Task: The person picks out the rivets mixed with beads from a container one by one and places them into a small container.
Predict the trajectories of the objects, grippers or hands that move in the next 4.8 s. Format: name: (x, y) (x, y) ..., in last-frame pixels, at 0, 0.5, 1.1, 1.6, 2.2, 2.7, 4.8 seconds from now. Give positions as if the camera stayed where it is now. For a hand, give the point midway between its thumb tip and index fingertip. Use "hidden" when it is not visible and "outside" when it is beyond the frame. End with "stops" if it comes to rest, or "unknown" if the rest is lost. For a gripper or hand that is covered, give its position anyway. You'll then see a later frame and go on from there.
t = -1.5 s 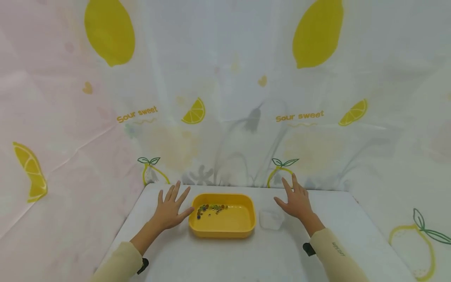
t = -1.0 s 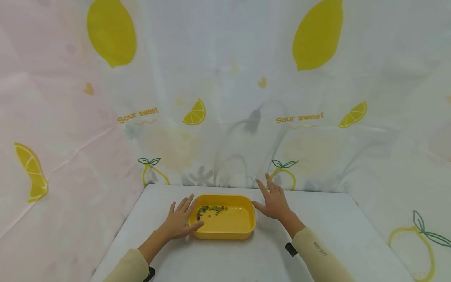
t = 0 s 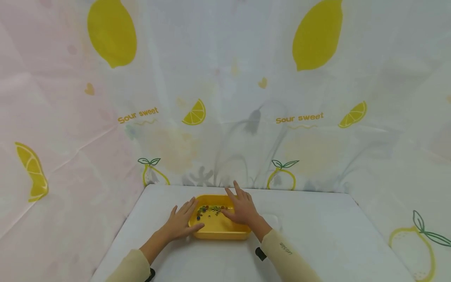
right hand: (220, 200) (210, 205) (204, 209) (205, 214) (203, 217) (203, 220) (204, 221)

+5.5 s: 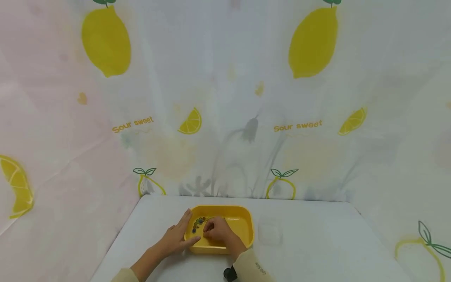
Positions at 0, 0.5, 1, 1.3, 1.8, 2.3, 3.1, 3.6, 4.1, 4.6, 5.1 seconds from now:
small silver rivet: hidden hidden (204, 231) (206, 227) (218, 220) (226, 212) (242, 210) (254, 214) (258, 217) (257, 221) (260, 222)
right hand: (200, 234) (200, 236) (200, 233) (202, 229) (215, 220) (222, 213) (238, 210) (250, 213) (255, 216) (254, 220) (257, 220)

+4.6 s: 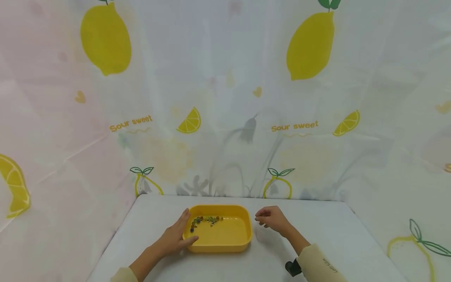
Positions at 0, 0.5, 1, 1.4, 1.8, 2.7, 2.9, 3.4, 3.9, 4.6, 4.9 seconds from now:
small silver rivet: (255, 219) (258, 220) (262, 219) (264, 219) (267, 219) stops
right hand: (252, 219) (255, 219) (260, 218) (261, 217) (264, 216) stops

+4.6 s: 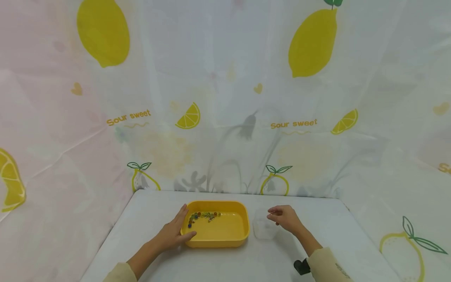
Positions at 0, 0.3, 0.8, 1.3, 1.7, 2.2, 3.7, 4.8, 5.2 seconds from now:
small silver rivet: (267, 217) (266, 217) (265, 215) (265, 214) (265, 232) stops
right hand: (264, 216) (263, 215) (263, 213) (263, 214) (270, 203) (280, 203) (279, 212) (268, 203) (262, 202)

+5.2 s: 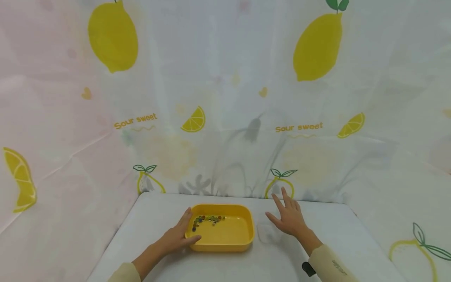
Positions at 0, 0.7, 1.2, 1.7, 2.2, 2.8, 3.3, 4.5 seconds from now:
right hand: (267, 205) (259, 206) (246, 205) (229, 207) (213, 211) (200, 217) (194, 220) (192, 229)

